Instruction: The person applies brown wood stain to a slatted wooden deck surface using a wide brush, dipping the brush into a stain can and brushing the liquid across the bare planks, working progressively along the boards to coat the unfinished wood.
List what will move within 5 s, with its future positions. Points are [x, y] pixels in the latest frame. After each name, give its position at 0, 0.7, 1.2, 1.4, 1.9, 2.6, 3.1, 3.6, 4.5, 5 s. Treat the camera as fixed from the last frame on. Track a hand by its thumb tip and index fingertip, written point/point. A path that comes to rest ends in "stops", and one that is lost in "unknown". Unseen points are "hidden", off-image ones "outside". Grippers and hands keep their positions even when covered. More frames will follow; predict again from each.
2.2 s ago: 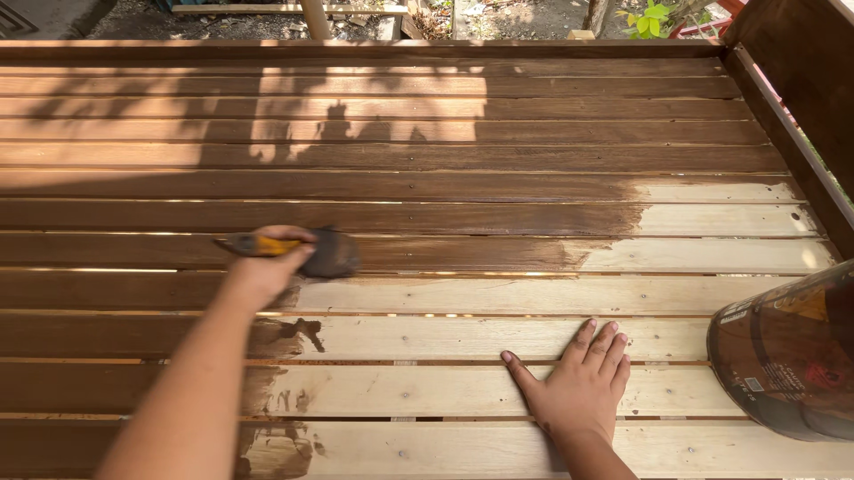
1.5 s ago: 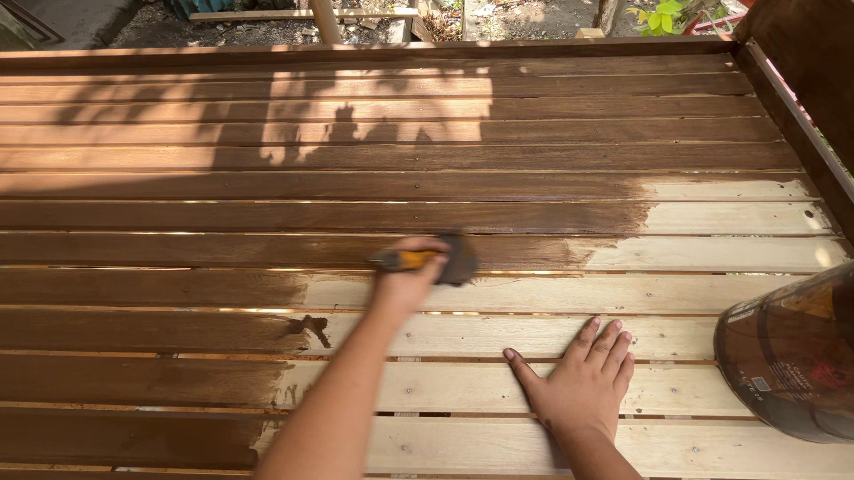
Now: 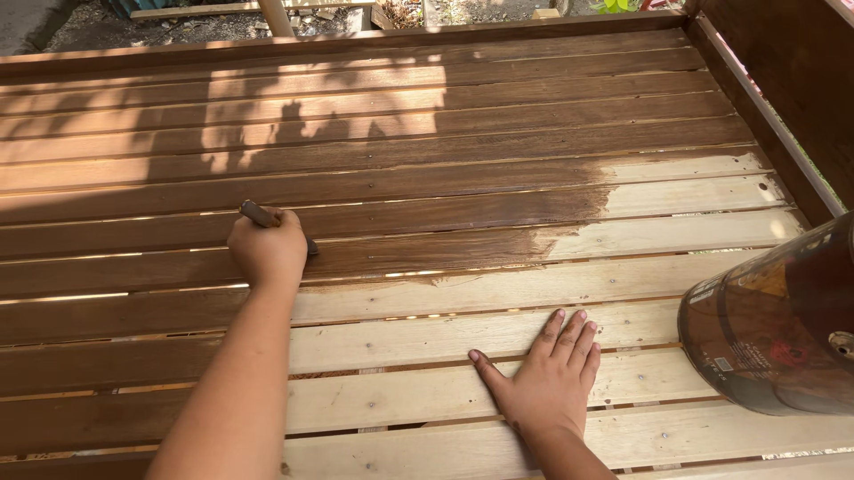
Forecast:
cloth-wrapped brush with orange and grey handle: [278, 229] [519, 202] [276, 212] [483, 236] [346, 250] [405, 252] [489, 244] [432, 245] [171, 266] [585, 256]
left hand: [275, 212]/[270, 221] [523, 196]/[518, 210] [291, 219]/[280, 212] [509, 233]/[502, 238] [360, 242]/[358, 231] [427, 253]/[431, 241] [504, 249]/[508, 237] [451, 244]/[449, 230] [192, 265]/[189, 254] [593, 265]/[596, 255]
right hand: [472, 352]/[567, 310] [499, 344]/[570, 300] [470, 358]/[565, 316] [493, 356]/[564, 311] [470, 356]/[563, 315] [470, 355]/[563, 314] [472, 358]/[566, 318] [472, 357]/[565, 318] [473, 352]/[569, 309] [479, 356]/[564, 309]

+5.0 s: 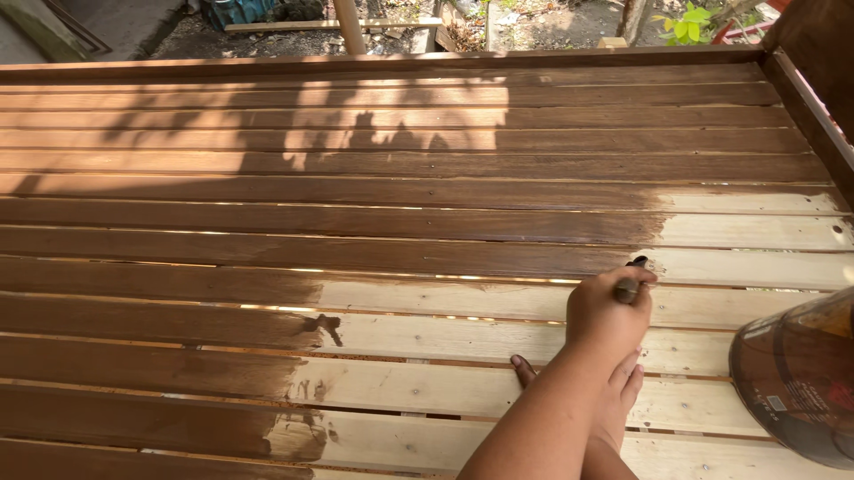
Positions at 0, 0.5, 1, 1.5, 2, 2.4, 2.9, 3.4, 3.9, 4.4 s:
cloth-wrapped brush with orange and grey handle: [631, 280] [274, 280] [627, 328] outside outside outside outside outside outside outside
open brown metal can of wood stain: [803, 380] [803, 380] [803, 380] [803, 380] [830, 359] [830, 357] [822, 356] [843, 363] [850, 360] outside
left hand: [639, 290]/[643, 281] [289, 272]/[290, 261] [639, 340]/[639, 332] outside [840, 386]/[851, 354] [852, 413]/[846, 398] outside outside outside outside
right hand: [514, 366]/[605, 332] [525, 354]/[610, 326] [604, 406]/[652, 370] [784, 436]/outside [819, 431]/outside [819, 432]/outside [801, 426]/outside [818, 424]/outside [820, 417]/outside outside

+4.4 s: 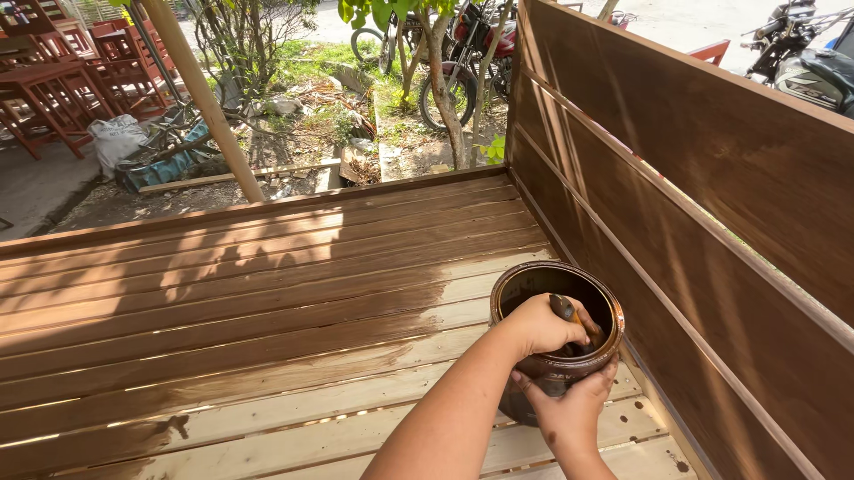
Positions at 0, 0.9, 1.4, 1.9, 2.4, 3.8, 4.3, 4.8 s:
cloth-wrapped brush with orange and grey handle: [571, 320] [566, 298] [522, 267] [565, 286] [570, 305] [264, 380] [258, 382] [397, 371]
open brown metal can of wood stain: [554, 343] [572, 339] [573, 335] [560, 336] [562, 334] stops
left hand: [586, 341]/[594, 330] [564, 295]/[564, 287] [526, 267]/[526, 257] [561, 292]/[572, 280] [552, 303]/[571, 303] [270, 372]/[264, 363] [278, 393]/[277, 393] [405, 387]/[410, 387]
right hand: [516, 373]/[603, 340] [529, 372]/[630, 349] [535, 369]/[652, 352] [575, 338]/[652, 341] [574, 341]/[646, 331] [433, 436]/[479, 404] [455, 422]/[489, 390] [454, 421]/[488, 386]

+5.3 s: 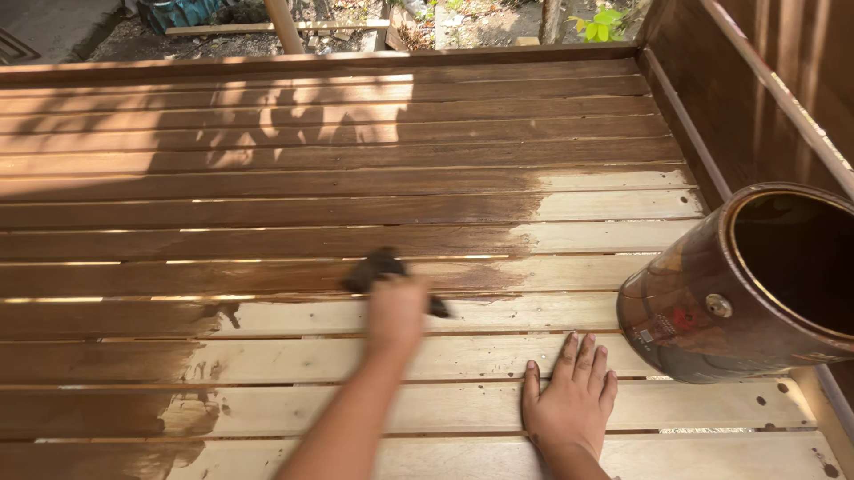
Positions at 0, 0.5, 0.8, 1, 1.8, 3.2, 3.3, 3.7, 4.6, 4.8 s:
cloth-wrapped brush with orange and grey handle: [390, 283] [231, 280] [339, 283] [327, 280] [224, 274] [422, 266] [475, 263] [341, 274] [530, 283] [307, 266]
left hand: [414, 295]/[419, 292] [252, 296]/[261, 291] [356, 302]/[357, 293] [332, 303]/[338, 294] [247, 282]/[250, 276] [435, 265]/[427, 248] [493, 267]/[486, 247] [357, 278]/[353, 254] [531, 296]/[536, 278] [323, 249]/[299, 232]

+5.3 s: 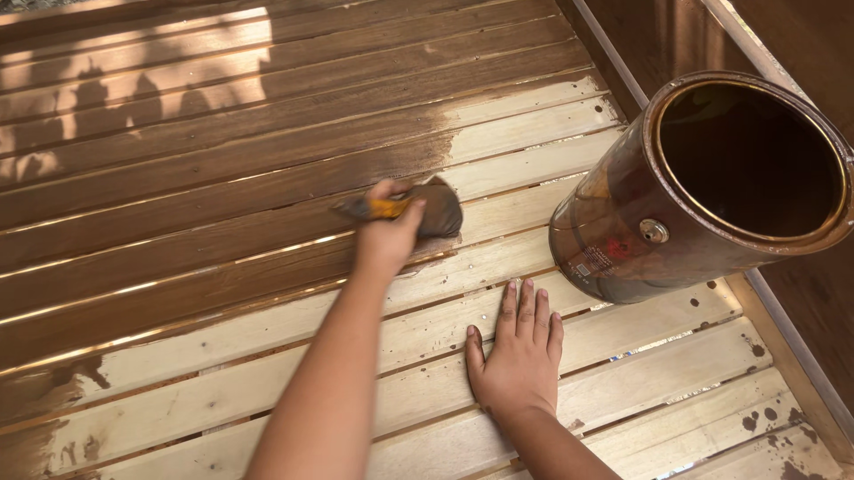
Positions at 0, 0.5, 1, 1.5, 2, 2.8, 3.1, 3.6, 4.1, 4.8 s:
cloth-wrapped brush with orange and grey handle: [406, 209] [3, 338] [358, 264] [111, 300] [149, 307] outside [40, 331] [394, 282] [5, 383] [517, 179]
left hand: [420, 199]/[402, 185] [46, 331]/[18, 316] [375, 287]/[382, 253] [129, 280]/[103, 270] [174, 317]/[170, 291] outside [54, 355]/[51, 314] [410, 287]/[411, 265] [36, 373]/[2, 358] [573, 164]/[538, 155]
right hand: [472, 329]/[517, 282] [474, 326]/[518, 280] [477, 323]/[520, 276] [483, 320]/[524, 273] [487, 317]/[526, 270] [486, 317]/[526, 270] [486, 320]/[526, 272] [485, 319]/[527, 271] [481, 317]/[523, 272] [571, 299]/[666, 294]

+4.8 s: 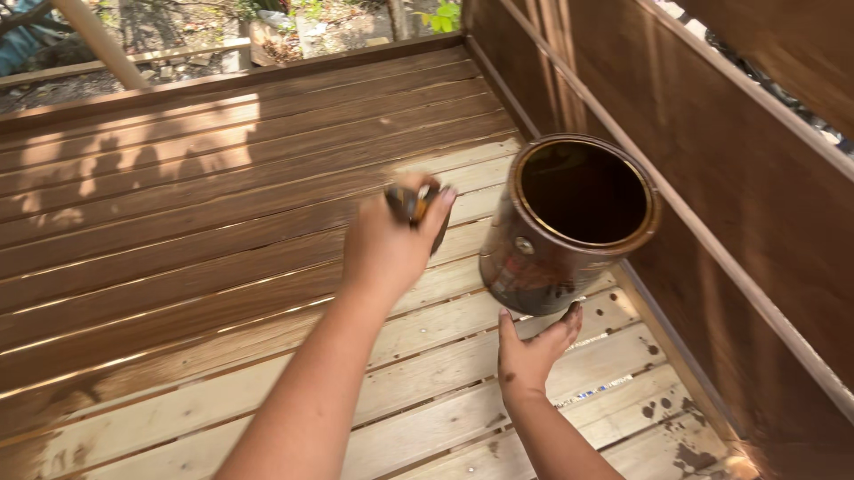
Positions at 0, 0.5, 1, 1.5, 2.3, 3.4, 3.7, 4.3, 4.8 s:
cloth-wrapped brush with orange and grey handle: [419, 208] [607, 190] [593, 208] [524, 168] [204, 346] [215, 351] [202, 359] [208, 360] [57, 407]
open brown metal can of wood stain: [563, 227] [560, 225] [568, 220] [566, 234] [523, 239] stops
left hand: [452, 195]/[435, 191] [606, 218]/[601, 199] [593, 237]/[578, 219] [499, 147]/[515, 155] [215, 335]/[212, 320] [240, 355]/[236, 352] [231, 366]/[230, 359] [231, 360]/[228, 356] [96, 423]/[76, 384]
right hand: [500, 312]/[576, 304] [526, 279]/[637, 245] [525, 282]/[638, 249] [494, 302]/[595, 287] [398, 363]/[443, 320] [395, 360]/[441, 316] stops

